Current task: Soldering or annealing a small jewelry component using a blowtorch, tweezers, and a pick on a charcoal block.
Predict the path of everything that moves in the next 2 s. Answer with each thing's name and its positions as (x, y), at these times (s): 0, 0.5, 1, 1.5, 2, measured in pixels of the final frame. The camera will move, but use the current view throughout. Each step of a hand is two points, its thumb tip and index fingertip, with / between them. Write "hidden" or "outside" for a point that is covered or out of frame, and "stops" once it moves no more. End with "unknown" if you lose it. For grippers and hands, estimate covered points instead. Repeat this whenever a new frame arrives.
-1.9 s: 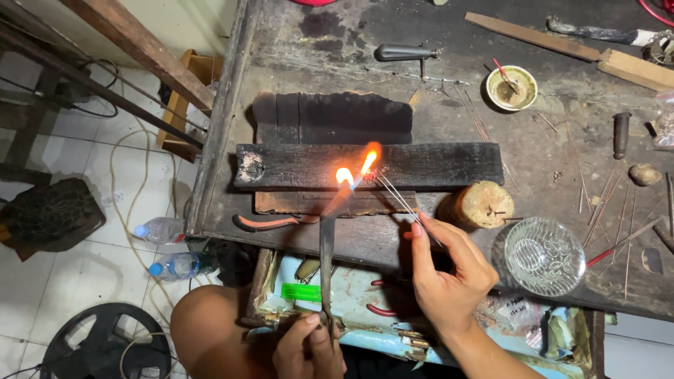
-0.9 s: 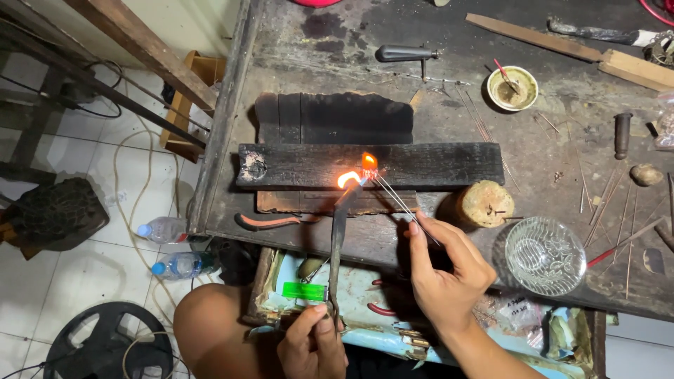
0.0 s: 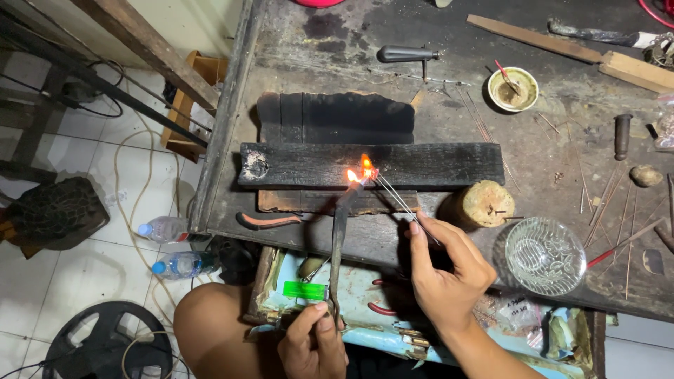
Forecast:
gas blowtorch: (337, 254) (327, 256) (326, 255) (329, 256) (56, 182)
metal tweezers: (405, 207) (405, 206) (408, 210) (409, 208) (393, 226)
left hand: (325, 322)/(325, 307) (320, 324)/(318, 312) (313, 315)/(312, 306) (316, 318)/(317, 308) (47, 186)/(40, 168)
right hand: (418, 224)/(418, 219) (419, 224)/(420, 218) (422, 228)/(424, 222) (424, 228)/(426, 223) (406, 244)/(410, 242)

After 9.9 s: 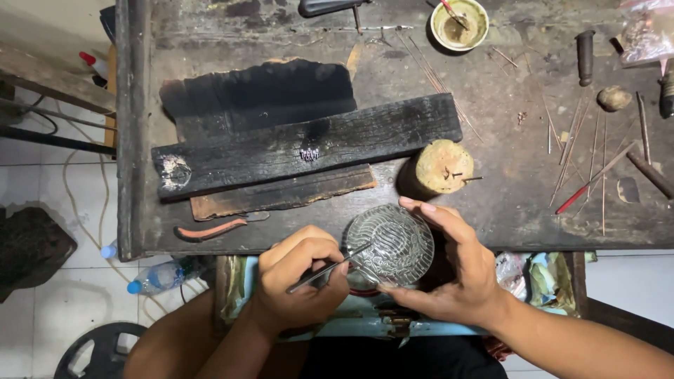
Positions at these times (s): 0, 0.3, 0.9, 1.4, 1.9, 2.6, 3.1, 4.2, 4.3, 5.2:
metal tweezers: (329, 267) (331, 265) (315, 272) (286, 277) (281, 283) (321, 243) (319, 242) (263, 266) (262, 265) (268, 258)
patterned glass bowl: (388, 246) (389, 244) (388, 248) (494, 238) (510, 210) (509, 206) (512, 205) stops
left hand: (345, 260)/(340, 261) (346, 261)/(342, 261) (331, 259)/(326, 264) (286, 273)/(287, 271) (283, 288)/(280, 281) (323, 259)/(337, 273) (322, 257)/(336, 282) (275, 257)/(272, 258) (275, 259)/(274, 262) (278, 253)/(281, 254)
right hand: (383, 289)/(427, 208) (381, 289)/(425, 207) (386, 291)/(428, 208) (477, 273)/(561, 202) (494, 231)/(573, 190) (496, 231)/(572, 196) stops

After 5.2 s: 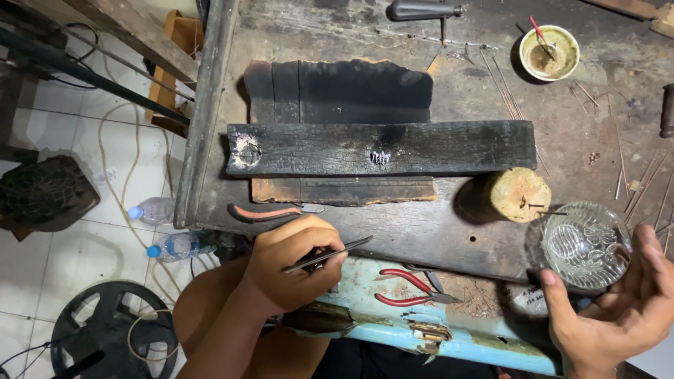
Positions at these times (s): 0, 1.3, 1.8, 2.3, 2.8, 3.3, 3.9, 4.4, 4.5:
metal tweezers: (327, 255) (327, 255) (312, 177) (328, 178) (334, 170) stops
left hand: (338, 251)/(340, 252) (338, 250)/(339, 253) (337, 174)/(335, 175) (352, 168)/(346, 175) (358, 164)/(350, 171) stops
right hand: (549, 270)/(651, 251) (565, 283)/(663, 265) (440, 344)/(464, 278) (336, 284)/(358, 200) (330, 282)/(357, 194) (331, 281)/(358, 193) stops

